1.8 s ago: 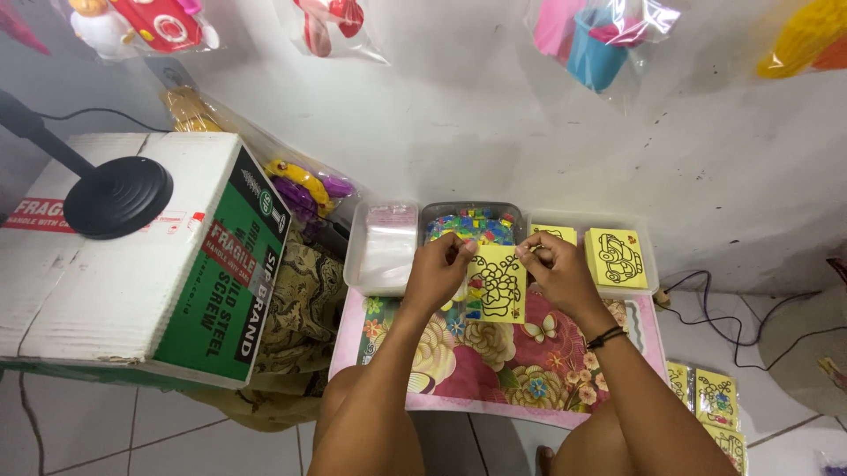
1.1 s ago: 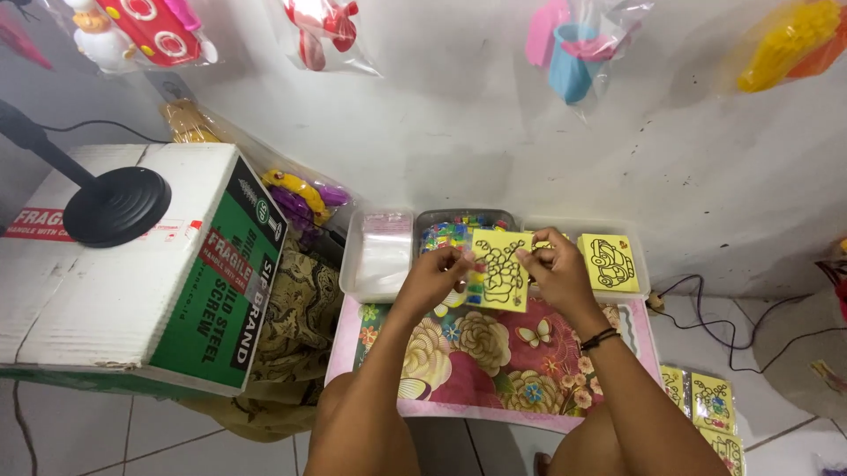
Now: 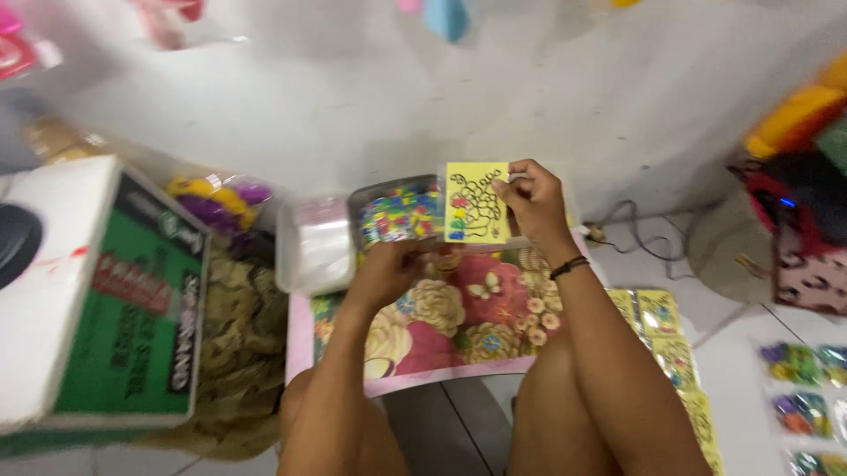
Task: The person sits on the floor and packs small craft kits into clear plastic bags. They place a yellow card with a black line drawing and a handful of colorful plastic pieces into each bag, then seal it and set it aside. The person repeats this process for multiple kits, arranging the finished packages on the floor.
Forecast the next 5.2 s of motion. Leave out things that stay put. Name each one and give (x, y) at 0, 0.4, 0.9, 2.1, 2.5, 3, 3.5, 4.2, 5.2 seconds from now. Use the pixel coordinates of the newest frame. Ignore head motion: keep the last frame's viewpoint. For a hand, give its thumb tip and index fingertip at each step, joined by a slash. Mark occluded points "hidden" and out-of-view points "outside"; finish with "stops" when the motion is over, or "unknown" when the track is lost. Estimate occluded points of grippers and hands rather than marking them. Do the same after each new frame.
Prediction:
bagged craft kit with yellow card and colorful pieces: (475, 202) (564, 220) (666, 382) outside (690, 475) (688, 468) (679, 475) hidden hidden
left hand: (424, 267)/(431, 255) (420, 281)/(425, 270) (426, 283)/(425, 268) (415, 292)/(419, 276) (421, 290)/(421, 279) (412, 291)/(417, 279) (371, 288)/(372, 281) (329, 249)/(327, 236) (326, 251)/(330, 244)
right hand: (494, 183)/(506, 177) (591, 200)/(591, 208) (699, 381)/(692, 376) (708, 462)/(710, 471) outside/(708, 466) (692, 470)/(694, 450) (657, 284)/(662, 270) (422, 334)/(429, 320) (422, 329)/(445, 317)

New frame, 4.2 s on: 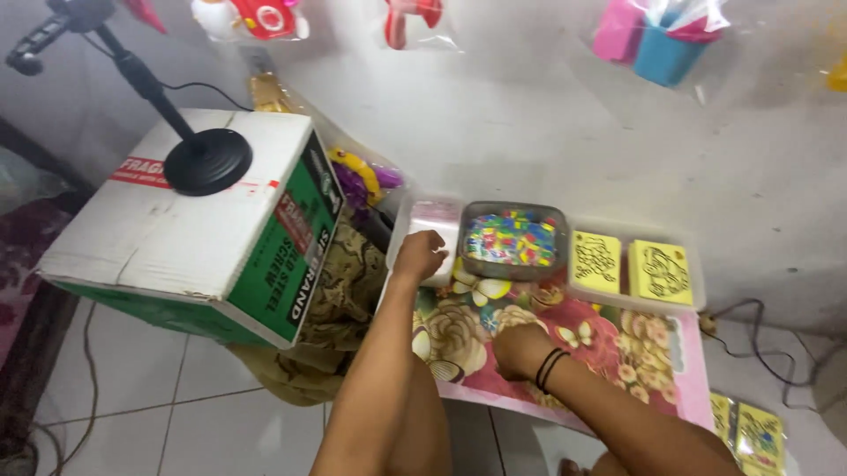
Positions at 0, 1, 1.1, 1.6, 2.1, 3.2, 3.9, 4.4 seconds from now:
clear plastic bag: hidden hidden hidden (468, 229) (536, 251) (533, 249) (536, 253) (540, 263)
left hand: (440, 257)/(442, 245) (437, 258)/(442, 253) (437, 255)/(442, 250) (465, 238)/(471, 236) (513, 284)/(533, 262) (518, 246)/(512, 224) (517, 248)/(523, 227) (524, 257)/(533, 241)
right hand: (502, 368)/(512, 357) (506, 363)/(531, 360) (500, 358)/(527, 354) (490, 300)/(509, 318) (556, 241)/(556, 247) (568, 243)/(566, 239) (574, 240)/(561, 246) (573, 247)/(545, 267)

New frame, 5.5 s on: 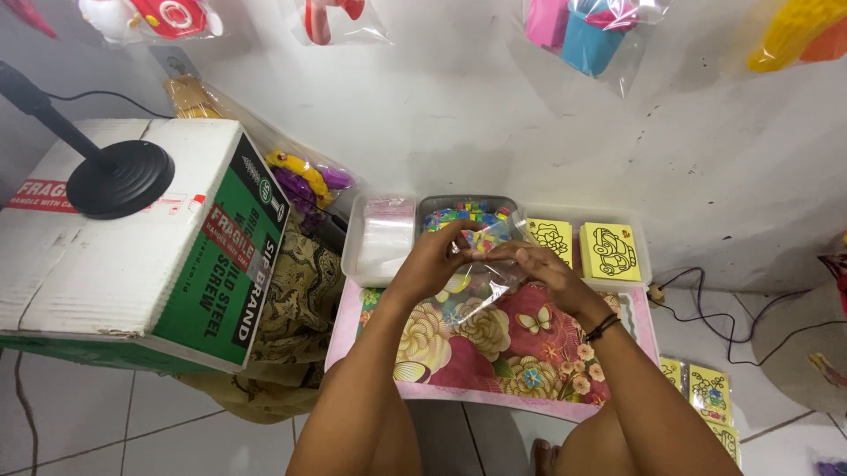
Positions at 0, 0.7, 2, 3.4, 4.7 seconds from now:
clear plastic bag: (484, 278) (490, 275) (488, 269) (490, 265) (485, 259)
right hand: (521, 248)/(488, 256) (533, 248)/(500, 265) (565, 259)/(570, 270) (573, 248)/(578, 255) (575, 224)/(568, 216)

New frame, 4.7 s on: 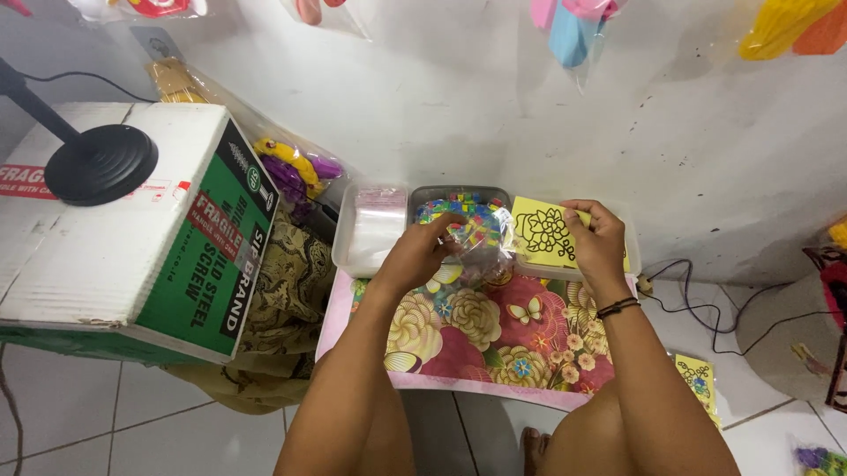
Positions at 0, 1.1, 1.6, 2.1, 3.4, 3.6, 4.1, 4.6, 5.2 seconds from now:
clear plastic bag: (479, 247) (494, 260) (496, 250) (491, 248) (485, 250) (480, 255) stops
yellow card with flower drawing: (548, 233) (505, 258) (491, 249) (486, 246) (475, 250) (469, 255) (468, 264) (472, 265) (479, 263)
left hand: (455, 246)/(467, 222) (465, 253)/(478, 227) (465, 252)/(467, 244) (465, 249)/(462, 241) (463, 248)/(462, 240) (465, 248)/(465, 239) (464, 251)/(463, 243) (469, 250)/(467, 243) (476, 247)/(473, 236)
right hand: (569, 214)/(562, 205) (512, 249)/(509, 221) (513, 228)/(527, 212) (519, 234)/(519, 225) (515, 241)/(514, 232) (510, 243)/(506, 235) (503, 251)/(502, 245) (512, 242)/(504, 238) (505, 248)/(505, 227)

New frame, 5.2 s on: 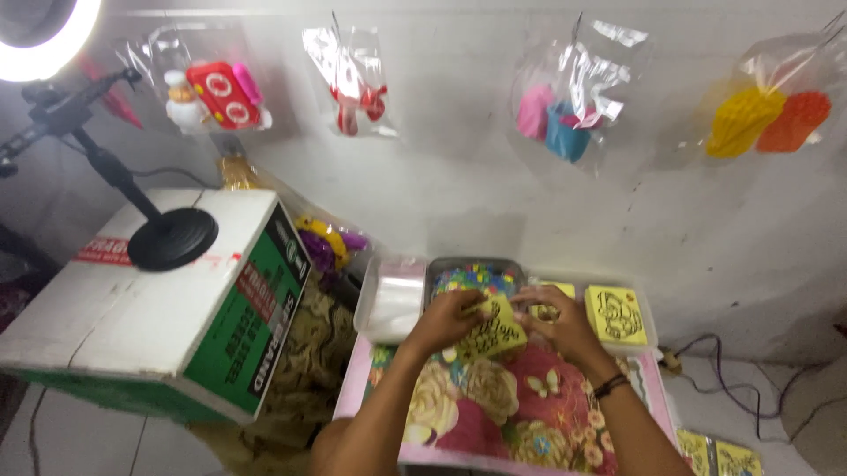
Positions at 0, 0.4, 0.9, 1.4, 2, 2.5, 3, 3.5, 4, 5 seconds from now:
clear plastic bag: (495, 325) (499, 303) (505, 287) (488, 269) (488, 276) (488, 276) (485, 274) (480, 274) stops
yellow card with flower drawing: (488, 328) (493, 303) (498, 286) (475, 272) (475, 277) (475, 275) (473, 275) (467, 275) stops
left hand: (488, 315)/(485, 305) (479, 287)/(477, 265) (496, 290)/(487, 276) (467, 273)/(458, 260) (467, 276)/(458, 264) (466, 277)/(457, 264) (464, 275)/(456, 264) (461, 275)/(452, 263) (452, 273)/(443, 260) (453, 276)/(445, 262)
right hand: (515, 316)/(515, 296) (529, 296)/(533, 279) (545, 279)/(545, 279) (537, 317)/(528, 321) (520, 359)/(517, 349) (517, 355)/(516, 349) (519, 341)/(520, 342) (494, 344)/(486, 337) (470, 378)/(468, 377) (479, 380)/(482, 378)

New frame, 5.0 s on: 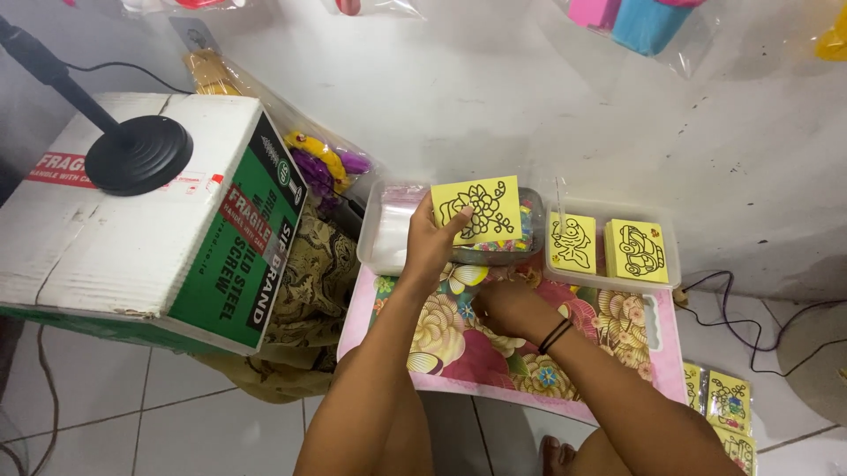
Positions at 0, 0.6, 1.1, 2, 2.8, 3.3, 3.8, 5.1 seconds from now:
clear plastic bag: (491, 210) (491, 210) (490, 208) (490, 210) (487, 209) (488, 211) (506, 227) (519, 232)
yellow card with flower drawing: (476, 210) (477, 210) (476, 209) (475, 211) (472, 210) (473, 213) (490, 227) (505, 231)
left hand: (465, 210)/(455, 194) (466, 211)/(456, 195) (465, 209)/(453, 192) (466, 211)/(456, 195) (463, 209)/(451, 196) (464, 212)/(451, 198) (479, 221)/(470, 205) (502, 241)/(487, 211)
right hand: (485, 320)/(487, 317) (483, 312)/(480, 311) (498, 313)/(494, 314) (481, 325)/(479, 325) (492, 282)/(487, 276) (608, 212)/(601, 208) (589, 216)/(580, 211) (552, 240)/(551, 228)

